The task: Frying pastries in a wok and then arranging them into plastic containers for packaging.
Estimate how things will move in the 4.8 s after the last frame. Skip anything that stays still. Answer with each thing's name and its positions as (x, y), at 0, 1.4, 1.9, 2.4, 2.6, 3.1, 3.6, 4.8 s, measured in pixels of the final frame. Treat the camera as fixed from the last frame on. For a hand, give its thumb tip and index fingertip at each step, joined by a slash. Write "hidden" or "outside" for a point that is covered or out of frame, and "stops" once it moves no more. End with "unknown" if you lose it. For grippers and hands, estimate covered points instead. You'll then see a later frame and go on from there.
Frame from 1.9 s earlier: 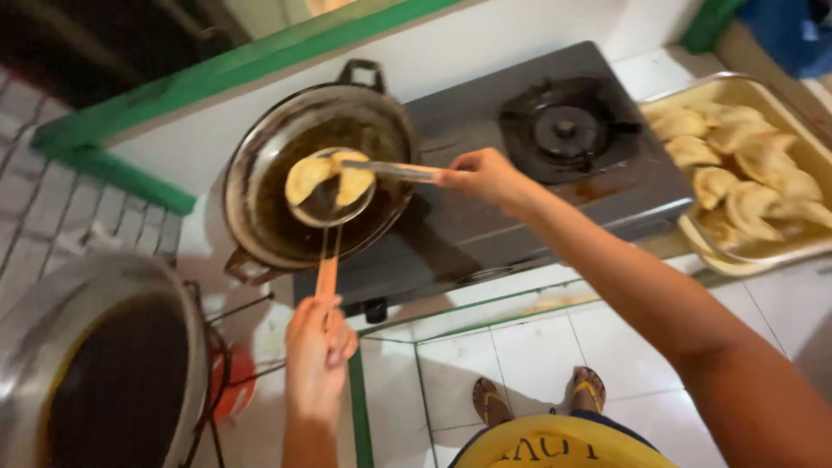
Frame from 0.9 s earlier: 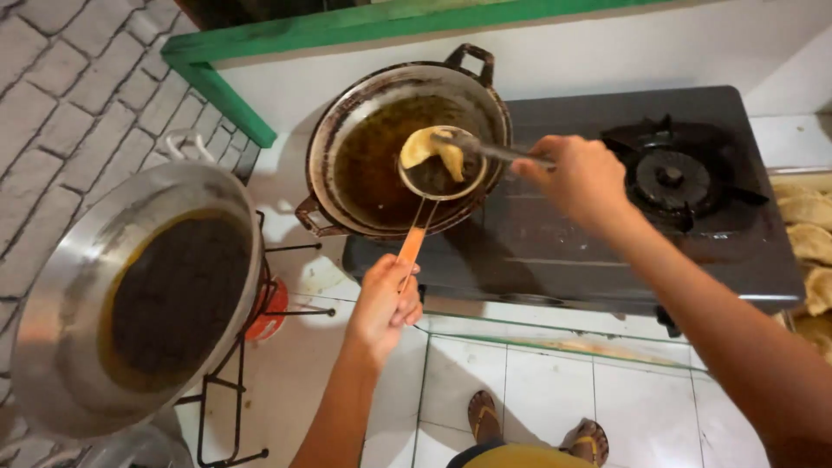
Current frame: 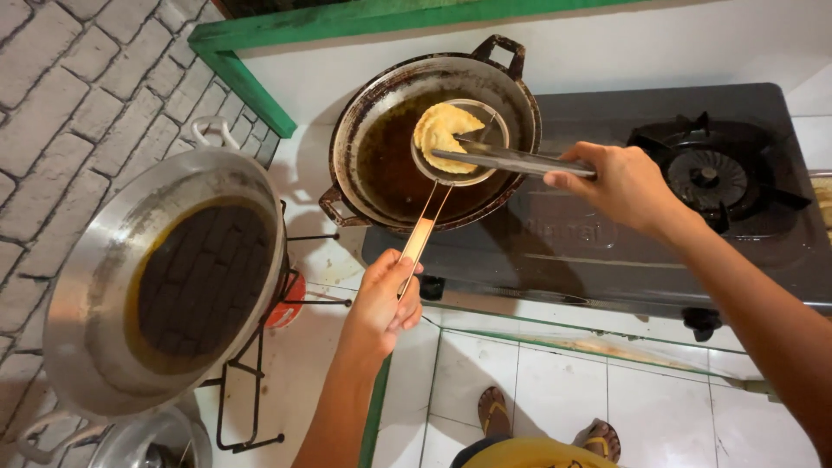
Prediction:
wire strainer with long handle: (452, 172) (466, 171) (472, 175) (476, 165) (465, 172) (450, 177) (714, 183) outside
metal tongs: (514, 160) outside outside (760, 170) (569, 165) (517, 149) (819, 177) hidden
fried half-moon pastry: (445, 135) outside outside hidden hidden hidden hidden hidden
fried half-moon pastry: (424, 133) (465, 129) (469, 133) (467, 125) (457, 129) (443, 130) (725, 121) hidden
left hand: (409, 260)/(416, 276) (407, 257)/(421, 272) (417, 266)/(433, 279) (440, 258)/(447, 267) (422, 267)/(429, 282) (407, 279)/(401, 299) (598, 298)/(587, 308) (811, 284)/(805, 290)
right hand: (547, 178)/(565, 172) outside outside (770, 236)/(787, 206) (603, 198)/(617, 164) (542, 170)/(554, 144) outside unknown

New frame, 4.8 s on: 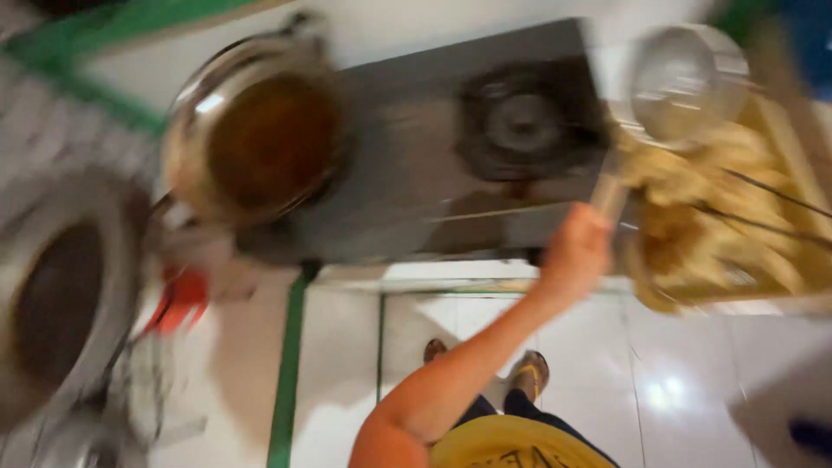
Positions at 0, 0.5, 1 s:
wire strainer with long handle: (670, 107) (340, 346) outside
left hand: (604, 223)/(600, 230) (459, 327)/(471, 336) outside

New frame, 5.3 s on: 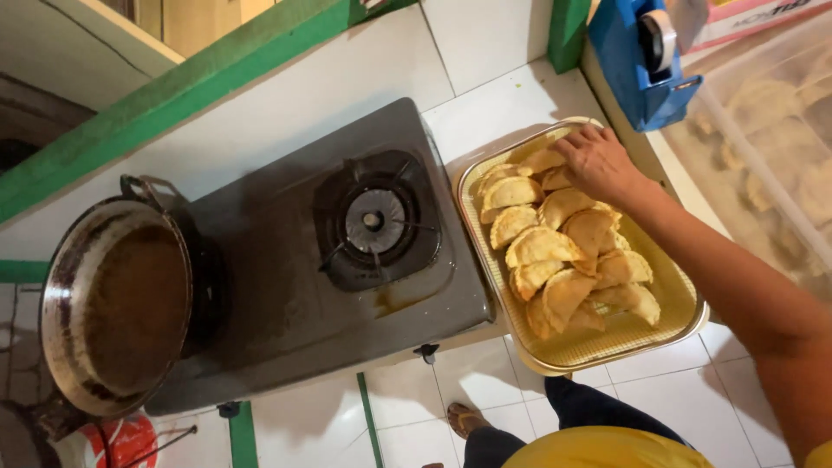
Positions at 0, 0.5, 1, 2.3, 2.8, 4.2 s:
right hand: (565, 168)/(557, 151) (586, 224)/(579, 211) (695, 442)/(685, 417) outside outside outside

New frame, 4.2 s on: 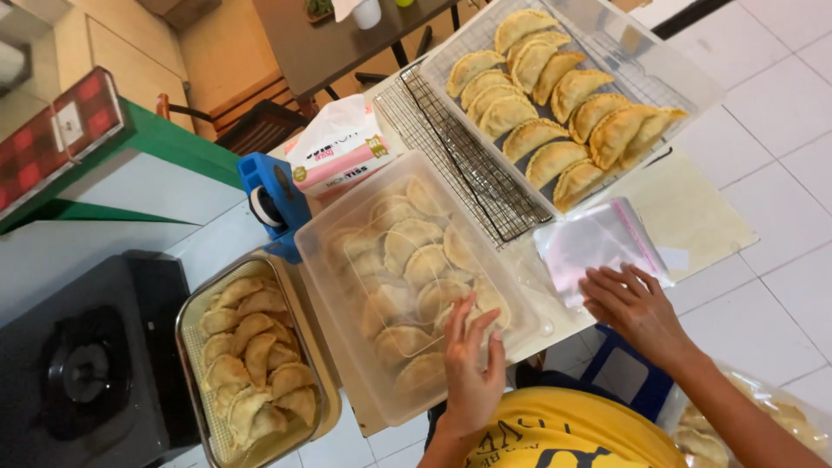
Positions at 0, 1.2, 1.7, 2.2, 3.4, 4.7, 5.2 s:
small clear plastic bag: (601, 250) (585, 390) (585, 462) outside (497, 381) (493, 313) (475, 289)
left hand: (498, 331)/(500, 311) (582, 364)/(590, 366) (615, 465)/(591, 435) outside/(691, 467) (463, 381)/(473, 363) (475, 293)/(497, 270) (439, 257)/(490, 240)
right hand: (586, 305)/(580, 280) (640, 428)/(654, 408) outside outside (540, 400)/(528, 367) (515, 309)/(522, 320) (499, 304)/(467, 260)

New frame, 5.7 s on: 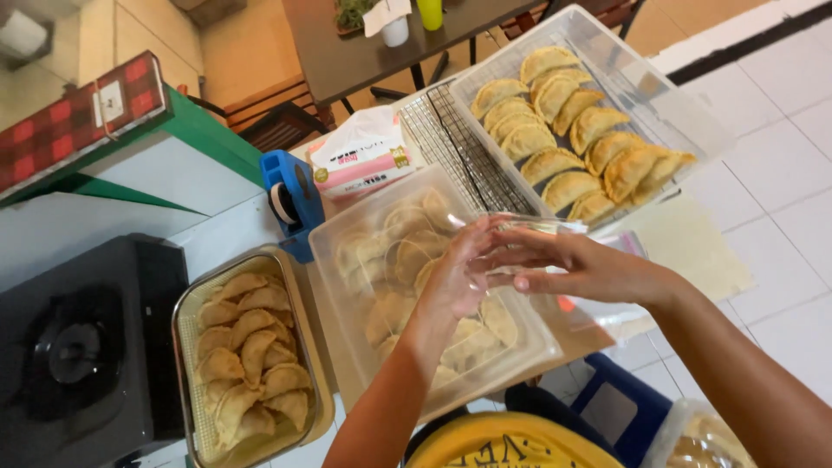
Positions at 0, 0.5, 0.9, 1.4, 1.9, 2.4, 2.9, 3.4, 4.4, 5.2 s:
small clear plastic bag: (514, 250) (483, 225) (470, 217) (461, 218) (457, 221) (458, 271) (420, 288) (395, 303) (430, 303) (447, 300)
golden crimped pastry: (555, 99) (555, 99) (559, 102) (583, 85) (536, 195) (482, 248) (451, 277) (417, 297) (430, 315) (450, 315)
left hand: (478, 218)/(505, 215) (436, 212)/(459, 203) (419, 212)/(442, 202) (411, 207)/(434, 201) (411, 211)/(437, 201) (431, 259)/(464, 240) (385, 280)/(443, 262) (373, 298)/(427, 259) (375, 297)/(403, 261) (397, 288)/(401, 298)
right hand: (505, 289)/(475, 240) (582, 95)/(576, 74) (567, 106)/(548, 78) (572, 98)/(573, 86) (555, 210)/(553, 184) (493, 263)/(488, 260) (475, 263)/(472, 269) (435, 300)/(425, 287) (452, 316)/(445, 305) (497, 307)/(479, 308)

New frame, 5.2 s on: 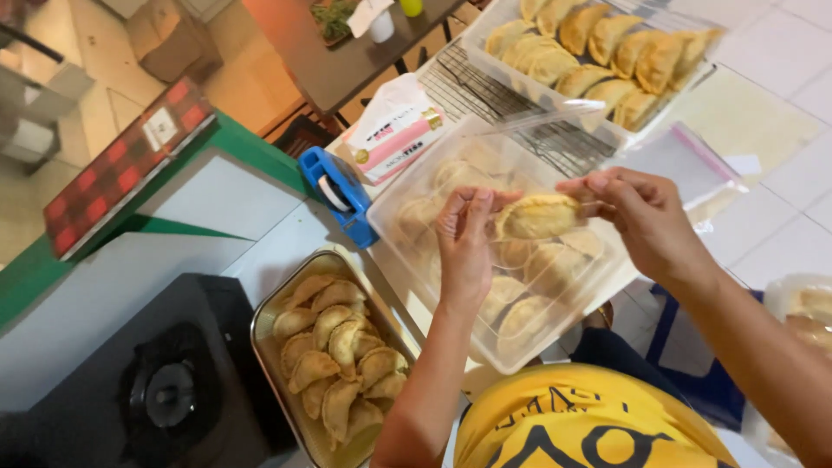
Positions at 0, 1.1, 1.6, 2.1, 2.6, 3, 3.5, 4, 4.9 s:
small clear plastic bag: (539, 189) (547, 241) (549, 263) (620, 305) (709, 441) (781, 463) outside outside outside
golden crimped pastry: (538, 216) (550, 250) (563, 266) (631, 309) (708, 446) (791, 464) outside outside outside
left hand: (488, 192)/(494, 201) (512, 219)/(505, 227) (502, 226)/(507, 240) (565, 285)/(578, 279) (686, 422)/(678, 417) outside outside outside outside
right hand: (591, 179)/(570, 191) (565, 270)/(573, 214) (572, 291)/(580, 241) (655, 314)/(653, 307) (743, 435)/(723, 436) outside outside outside outside

